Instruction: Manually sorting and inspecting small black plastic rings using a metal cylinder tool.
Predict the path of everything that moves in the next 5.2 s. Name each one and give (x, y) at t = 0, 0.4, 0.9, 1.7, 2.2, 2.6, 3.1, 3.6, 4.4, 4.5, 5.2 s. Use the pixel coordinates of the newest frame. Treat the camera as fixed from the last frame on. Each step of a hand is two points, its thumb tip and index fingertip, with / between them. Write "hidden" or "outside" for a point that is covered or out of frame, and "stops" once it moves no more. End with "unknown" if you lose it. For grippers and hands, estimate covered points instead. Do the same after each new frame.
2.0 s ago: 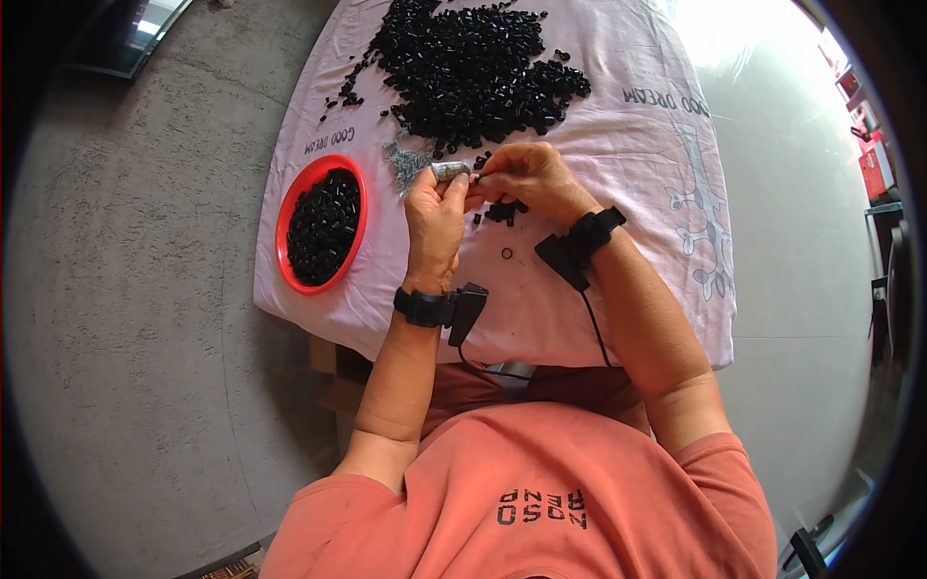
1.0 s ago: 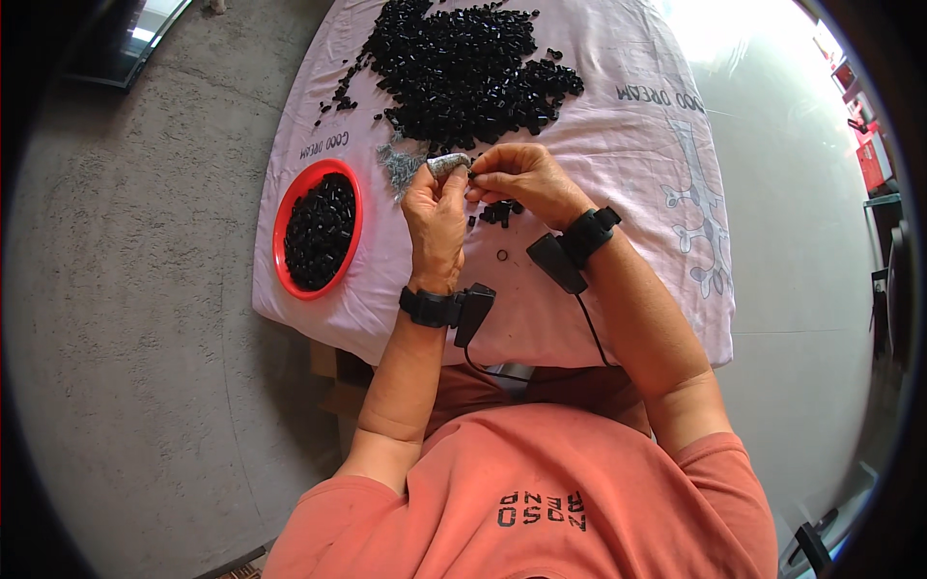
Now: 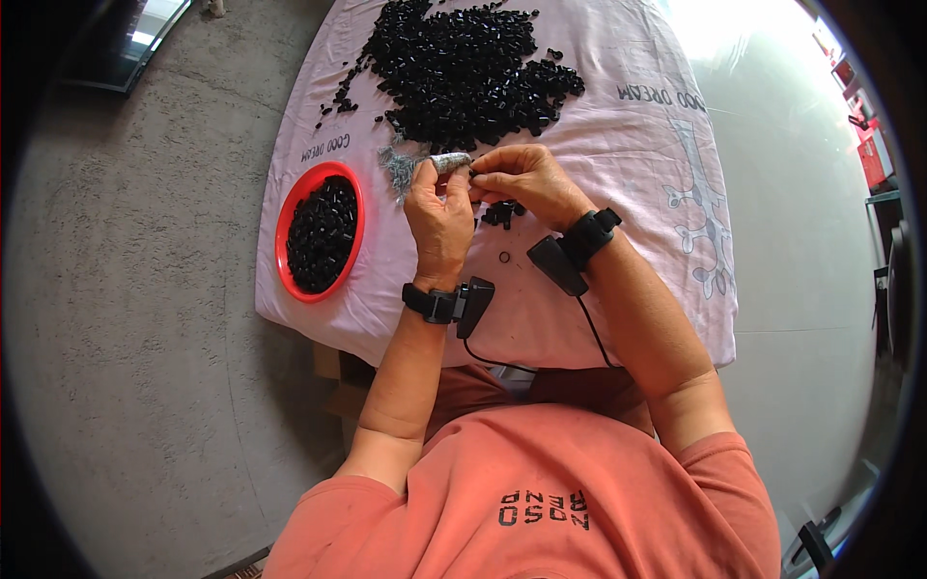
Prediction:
small black plastic piece: (472, 172) hidden hidden hidden (493, 153) (493, 150) (487, 160) (479, 166) stops
left hand: (463, 169)/(460, 165) (465, 173)/(460, 170) (465, 172)/(466, 164) (470, 175)/(471, 169) (460, 184)/(459, 178) (483, 190)/(470, 185) (462, 166)/(467, 158) stops
right hand: (477, 176)/(467, 171) (478, 172)/(471, 174) (478, 173)/(472, 174) (484, 169)/(478, 174) (496, 151)/(491, 153) (499, 149)/(492, 150) (491, 160)/(487, 162) (485, 167)/(482, 171) stops

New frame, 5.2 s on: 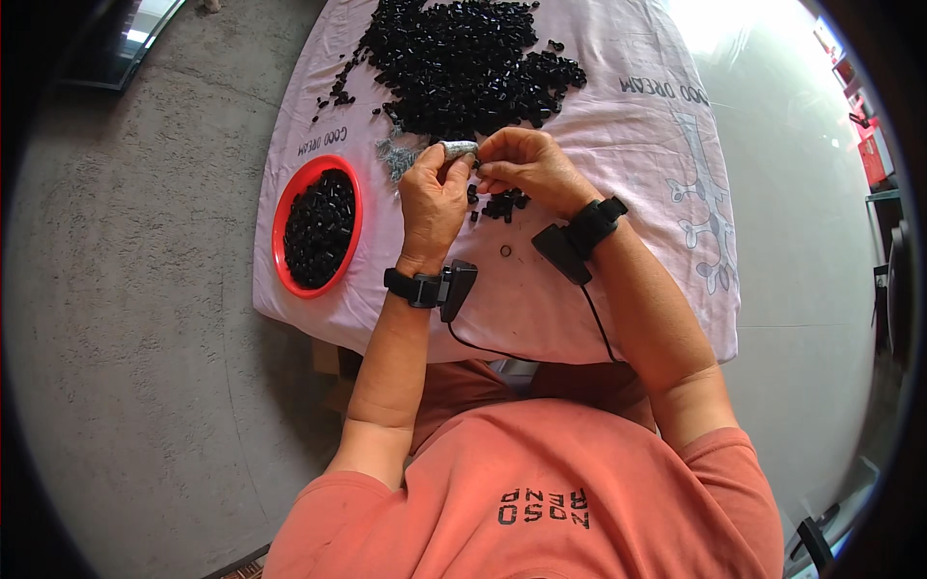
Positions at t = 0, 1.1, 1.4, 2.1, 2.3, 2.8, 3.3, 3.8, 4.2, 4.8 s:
small black plastic piece: hidden hidden hidden (473, 190) (473, 190) (473, 190) (472, 189) (479, 169) (486, 150) (478, 157)
left hand: (467, 158)/(467, 154) (479, 169)/(475, 149) (473, 170)/(474, 153) (454, 172)/(447, 158) (408, 179)/(403, 170) (355, 196)/(344, 194) (474, 198)/(465, 178) (476, 177)/(476, 158) (422, 176)/(422, 170) (424, 201)/(427, 191)
right hand: (483, 164)/(479, 157) (487, 156)/(480, 146) (480, 168)/(467, 150) (502, 132)/(488, 120) (507, 129)/(492, 121) (509, 128)/(498, 120) (499, 139)/(490, 134) (482, 169)/(481, 170) (494, 148)/(481, 144) (488, 155)/(476, 153)

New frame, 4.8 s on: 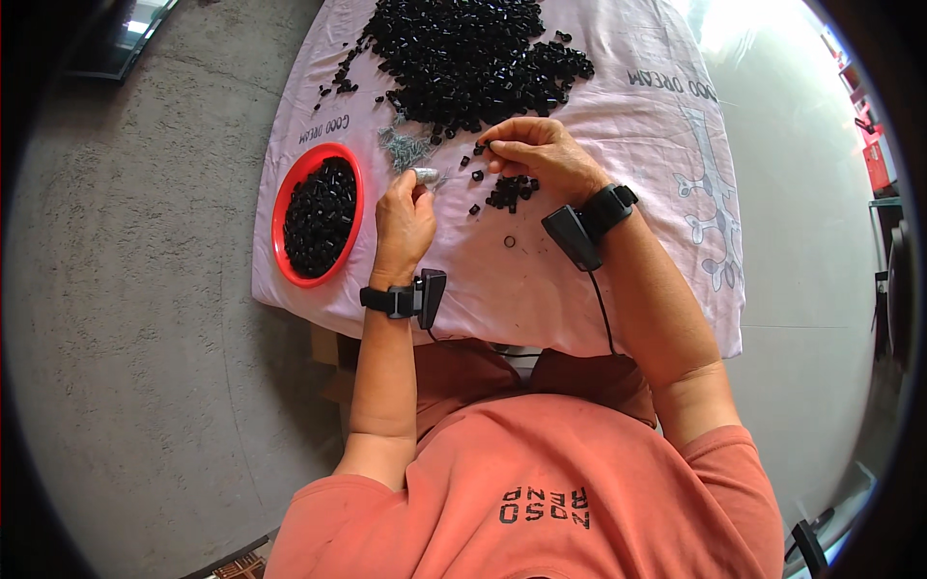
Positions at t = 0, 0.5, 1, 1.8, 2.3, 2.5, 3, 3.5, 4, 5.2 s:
small black plastic piece: (478, 175) (478, 175) hidden hidden hidden hidden hidden hidden (477, 146) (475, 150)
left hand: (426, 190)/(430, 180) (456, 150)/(462, 145) (466, 148)/(472, 143) (469, 146)/(471, 142) (478, 138)/(480, 132) (482, 140)/(485, 133) (478, 173)/(478, 168) (463, 138)/(465, 132) (464, 133)/(465, 129) (466, 144)/(470, 139)

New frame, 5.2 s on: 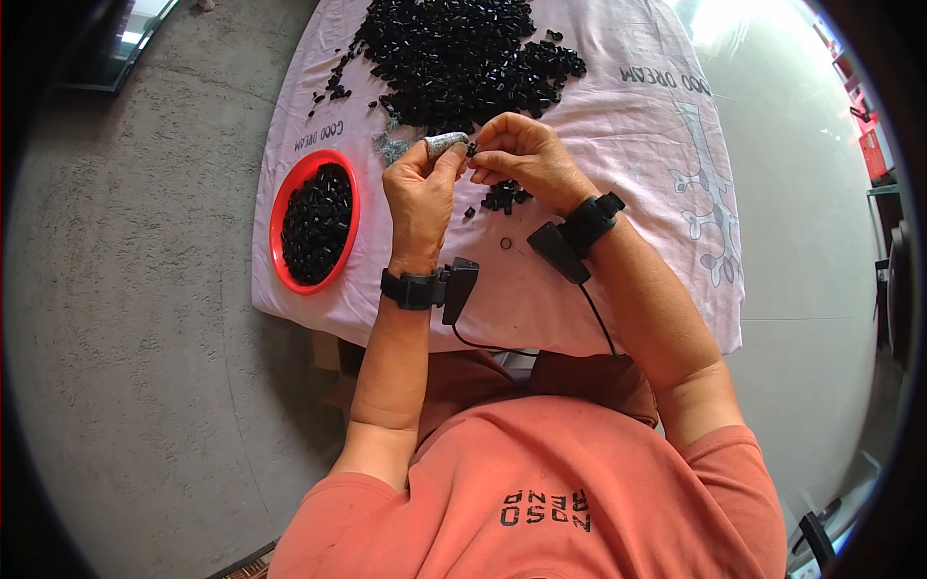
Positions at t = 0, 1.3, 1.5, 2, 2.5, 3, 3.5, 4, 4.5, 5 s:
left hand: (460, 147)/(464, 142) (473, 166)/(469, 147) (463, 164)/(463, 152) (464, 158)/(468, 146) (356, 201)/(348, 192) (342, 201)/(335, 195) (454, 163)/(451, 161) (452, 162)/(456, 153) (473, 140)/(475, 135) (474, 139)/(479, 132)
right hand: (477, 153)/(477, 143) (480, 150)/(475, 144) (476, 157)/(465, 141) (474, 155)/(461, 142) (526, 101)/(514, 92) (518, 108)/(507, 102) stops

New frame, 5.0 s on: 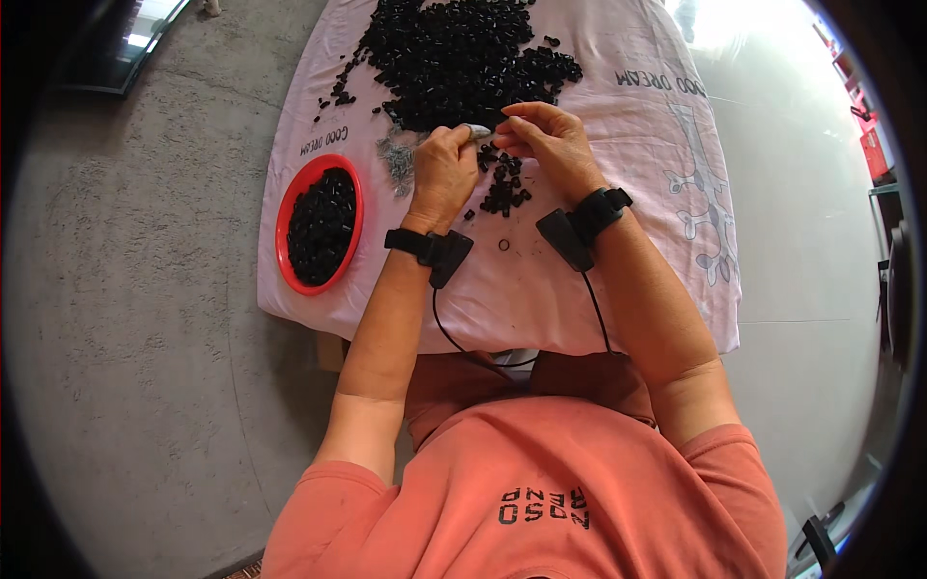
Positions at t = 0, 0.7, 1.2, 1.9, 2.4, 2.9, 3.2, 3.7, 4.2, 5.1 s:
small black plastic piece: hidden hidden (487, 153) (473, 167) (480, 157) stops
left hand: (473, 144)/(478, 137) (482, 141)/(484, 133) (453, 184)/(454, 173) (463, 173)/(459, 155) (423, 172)/(425, 165) (438, 173)/(440, 168) (432, 162)/(435, 158) (398, 192)/(400, 189) (391, 206)/(394, 206) (395, 207)/(398, 206)
right hand: (511, 116)/(501, 110) (496, 136)/(490, 135) (490, 155)/(481, 151) (480, 172)/(473, 169) (484, 157)/(477, 154) (488, 155)/(479, 152) stops

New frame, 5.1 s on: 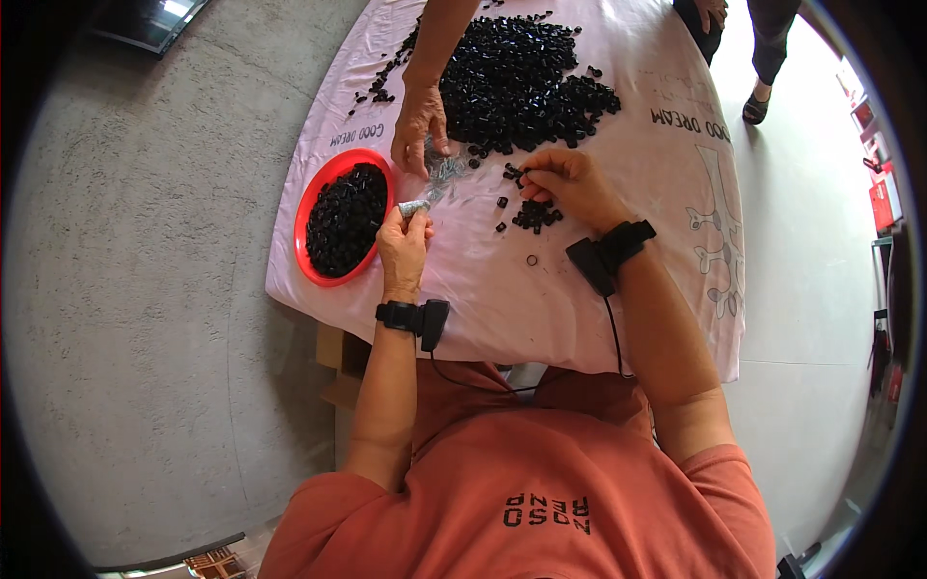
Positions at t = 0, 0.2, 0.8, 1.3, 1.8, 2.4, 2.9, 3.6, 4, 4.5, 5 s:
left hand: (424, 210)/(427, 209) (424, 211)/(427, 209) (424, 211)/(427, 211) (483, 182)/(487, 173) (509, 171)/(514, 166) (509, 171)/(516, 162) (516, 170)/(521, 167) (513, 172)/(520, 162) (493, 168)/(496, 161) (492, 197)/(493, 191) (497, 207)/(491, 201)

